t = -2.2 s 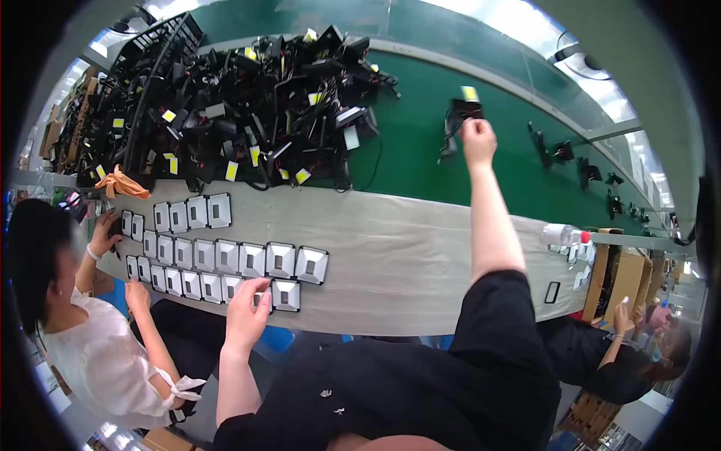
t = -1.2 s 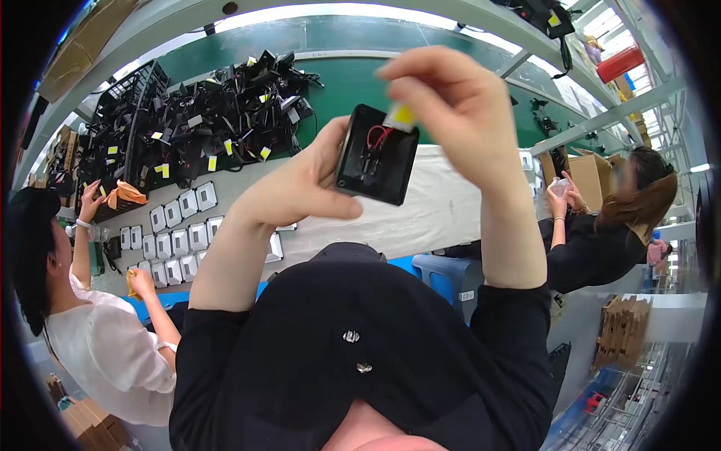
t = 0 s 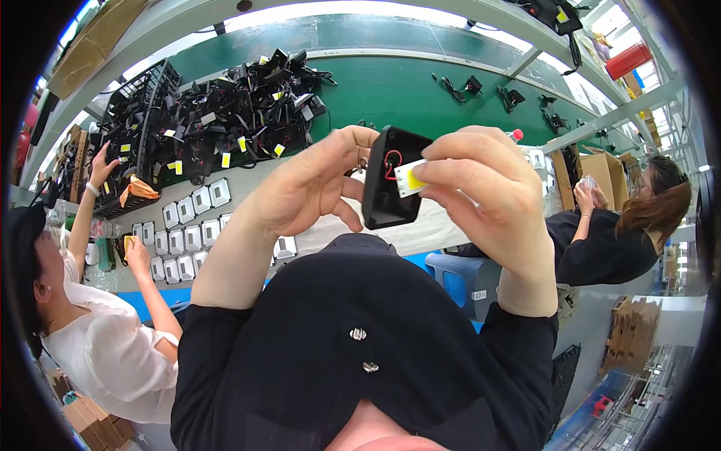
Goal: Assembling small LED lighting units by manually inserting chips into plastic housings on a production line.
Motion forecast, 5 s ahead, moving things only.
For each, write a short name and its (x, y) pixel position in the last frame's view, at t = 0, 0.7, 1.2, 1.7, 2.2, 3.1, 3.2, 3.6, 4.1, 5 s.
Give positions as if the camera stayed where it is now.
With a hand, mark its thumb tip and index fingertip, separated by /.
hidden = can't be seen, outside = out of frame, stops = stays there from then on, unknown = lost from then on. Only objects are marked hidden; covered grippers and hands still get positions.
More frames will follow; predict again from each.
black plastic lamp housing with cable: (394, 177) (405, 141) (383, 161) (378, 177) (382, 181) (367, 157) (368, 158) (375, 154) (381, 171) (373, 184)
yellow and white LED chip: (412, 178) (436, 172) (396, 173) (375, 182) (390, 178) (420, 174) (418, 184) (398, 178) (373, 175) (373, 185)
left hand: (337, 122)/(389, 140) (401, 138)/(408, 106) (363, 196)/(401, 127) (359, 224)/(389, 137) (361, 229)/(392, 145) (360, 172)/(366, 125) (368, 169)/(370, 122) (363, 167)/(371, 115) (345, 216)/(384, 144) (349, 239)/(380, 133)
right hand: (434, 190)/(431, 167) (441, 200)/(449, 175) (405, 198)/(400, 171) (391, 202)/(371, 180) (400, 203)/(386, 175) (437, 200)/(420, 170) (434, 210)/(422, 180) (418, 201)/(401, 177) (396, 192)/(378, 171) (398, 198)/(371, 180)

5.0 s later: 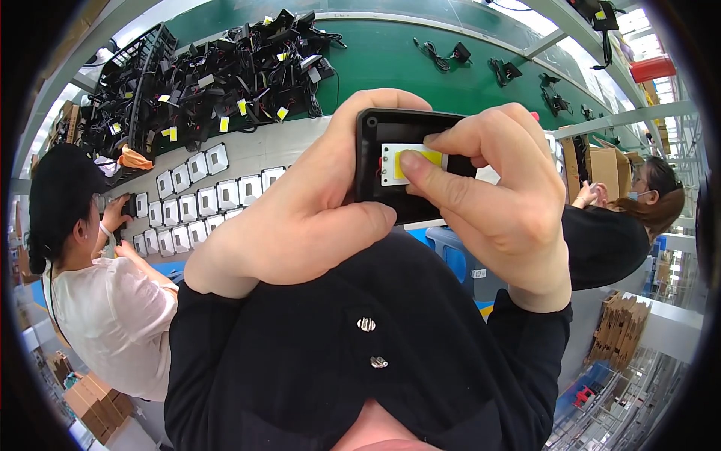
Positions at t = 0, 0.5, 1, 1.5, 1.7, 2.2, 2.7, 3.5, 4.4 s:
black plastic lamp housing with cable: (415, 165) (416, 163) (394, 127) (391, 114) (419, 113) (199, 60) hidden hidden hidden
black plastic lamp housing with cable: (460, 53) (460, 53) (460, 53) (460, 53) (460, 53) (460, 53) (460, 53) (352, 77) (338, 93)
yellow and white LED chip: (410, 165) (415, 163) (395, 125) (394, 108) (410, 111) (202, 55) hidden hidden hidden
yellow and white LED chip: hidden hidden hidden hidden hidden hidden hidden (331, 74) (282, 109)
left hand: (384, 231)/(422, 104) (389, 222)/(419, 104) (367, 135)/(381, 67) (388, 108)/(382, 77) (403, 115)/(409, 82) (199, 62)/(191, 52) (161, 115)/(154, 111) (316, 67)/(360, 73) (338, 121)/(324, 58)
right hand: (434, 181)/(413, 160) (437, 180)/(423, 154) (403, 146)/(409, 107) (402, 116)/(394, 101) (414, 116)/(404, 112) (433, 153)/(425, 141) (406, 86)/(415, 73) (400, 127)/(384, 123) (384, 55)/(365, 10)

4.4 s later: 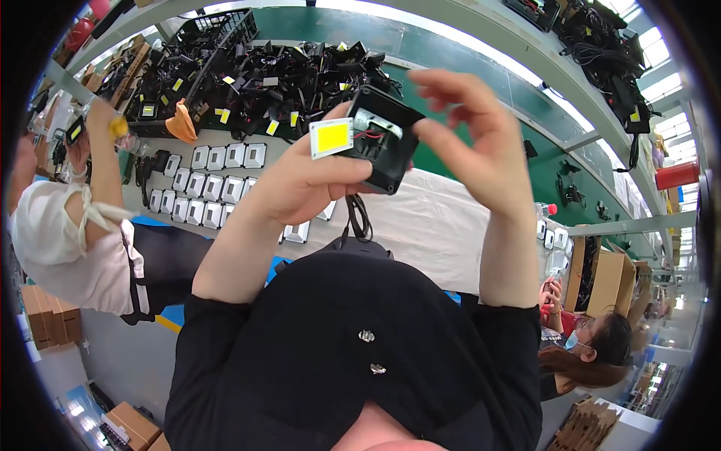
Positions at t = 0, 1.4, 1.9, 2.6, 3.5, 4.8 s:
black plastic lamp housing with cable: (381, 139) (369, 132) (384, 131) (385, 145) (376, 144) (368, 146)
yellow and white LED chip: (331, 138) (402, 148) (402, 151) (383, 145) (381, 148) (429, 184)
left hand: (371, 163)/(378, 107) (376, 126)/(362, 87) (349, 121)/(368, 85) (363, 156)/(384, 101) (351, 147)/(359, 95) (399, 149)/(372, 98)
right hand: (425, 121)/(421, 79) (421, 168)/(416, 151) (401, 170)/(403, 150) (390, 168)/(383, 144) (407, 166)/(408, 128) (448, 212)/(459, 173)

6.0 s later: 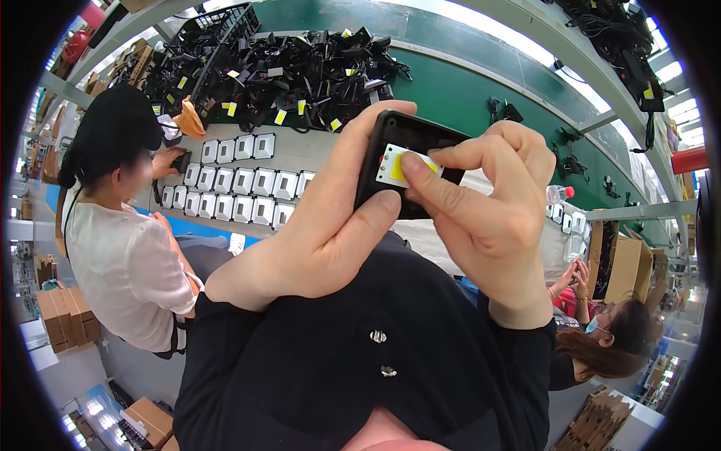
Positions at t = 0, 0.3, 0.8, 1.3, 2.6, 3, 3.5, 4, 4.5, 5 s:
black plastic lamp housing with cable: (412, 165) (406, 154) (421, 155) (433, 151) hidden hidden hidden hidden hidden hidden
black plastic lamp housing with cable: (509, 113) (509, 113) (509, 113) (509, 113) hidden (444, 85) (418, 84) (352, 86) (373, 154) (366, 125)
yellow and white LED chip: (408, 168) (401, 155) (416, 152) (429, 145) hidden hidden hidden hidden hidden hidden
yellow and white LED chip: hidden hidden hidden hidden hidden (410, 92) (384, 156) (402, 163) (436, 181) (421, 129)
left hand: (390, 194)/(406, 103) (385, 180)/(395, 97) (403, 156)/(412, 105) (419, 151)/(424, 113) (302, 195)/(306, 192) (357, 146)/(374, 156) (387, 112)/(405, 103) (365, 126)/(361, 85) (364, 167)/(391, 121) (375, 142)/(385, 110)
right hand: (427, 193)/(415, 163) (426, 184)/(409, 152) (415, 156)/(415, 136) (436, 154)/(432, 137) (467, 126)/(471, 116) (438, 111)/(441, 108) (421, 188)/(415, 154) (406, 160)/(406, 131) (427, 148)/(420, 141) (443, 156)/(428, 137)

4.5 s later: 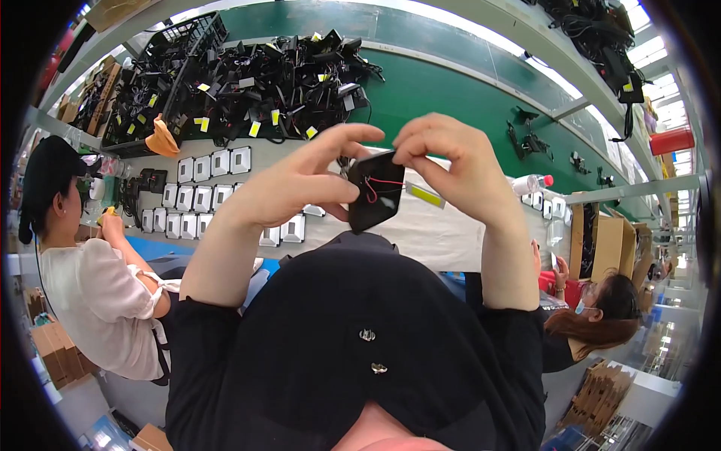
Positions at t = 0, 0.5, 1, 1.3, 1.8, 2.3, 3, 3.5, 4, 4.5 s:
black plastic lamp housing with cable: (376, 189) (368, 165) (366, 149) (364, 141) (367, 139) (375, 152) (389, 159) (391, 169) (391, 182) (395, 179)
yellow and white LED chip: (426, 195) (410, 146) (425, 143) (416, 134) (402, 160) (385, 161) (379, 164) (384, 174) (389, 189) (393, 187)
left hand: (354, 188)/(377, 136) (363, 161)/(369, 125) (367, 146)/(363, 112) (375, 150)/(360, 104) (368, 142)/(356, 102) (364, 197)/(368, 109) (381, 202)/(379, 118) (388, 209)/(385, 128) (388, 225)/(388, 139) (384, 226)/(386, 143)
right hand: (414, 161)/(408, 156) (432, 171)/(417, 154) (419, 169)/(412, 150) (426, 157)/(417, 136) (427, 183)/(417, 161) (392, 179)/(386, 160) (391, 187)/(377, 163) (397, 196)/(384, 172) (398, 212)/(388, 186) (410, 215)/(396, 187)

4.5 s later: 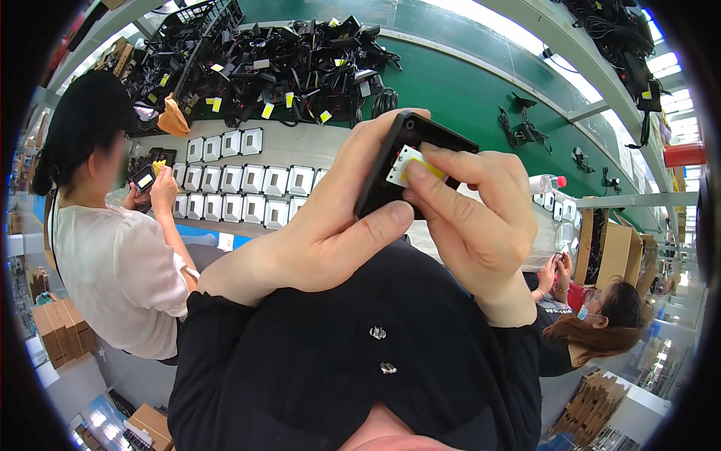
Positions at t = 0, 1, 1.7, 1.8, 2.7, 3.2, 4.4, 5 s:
black plastic lamp housing with cable: (412, 165) (409, 164) (408, 150) (412, 152) (313, 43) hidden hidden hidden
black plastic lamp housing with cable: (526, 132) (526, 132) (526, 132) (526, 132) (526, 132) (526, 132) (557, 107) (490, 105)
yellow and white LED chip: (415, 169) (409, 165) (403, 145) (406, 148) (318, 37) hidden hidden hidden
yellow and white LED chip: hidden hidden hidden hidden hidden (510, 107) (413, 152) (397, 164)
left hand: (404, 209)/(409, 123) (401, 204)/(408, 121) (382, 153)/(384, 94) (391, 152)/(397, 101) (308, 35)/(295, 33) (240, 62)/(235, 62) (471, 90)/(477, 99) (408, 118)/(411, 70)
right hand: (429, 200)/(419, 168) (424, 192)/(407, 162) (410, 156)/(417, 111) (416, 153)/(419, 121) (472, 198)/(477, 174) (449, 192)/(458, 178) (502, 121)/(504, 121) (430, 177)/(438, 155)

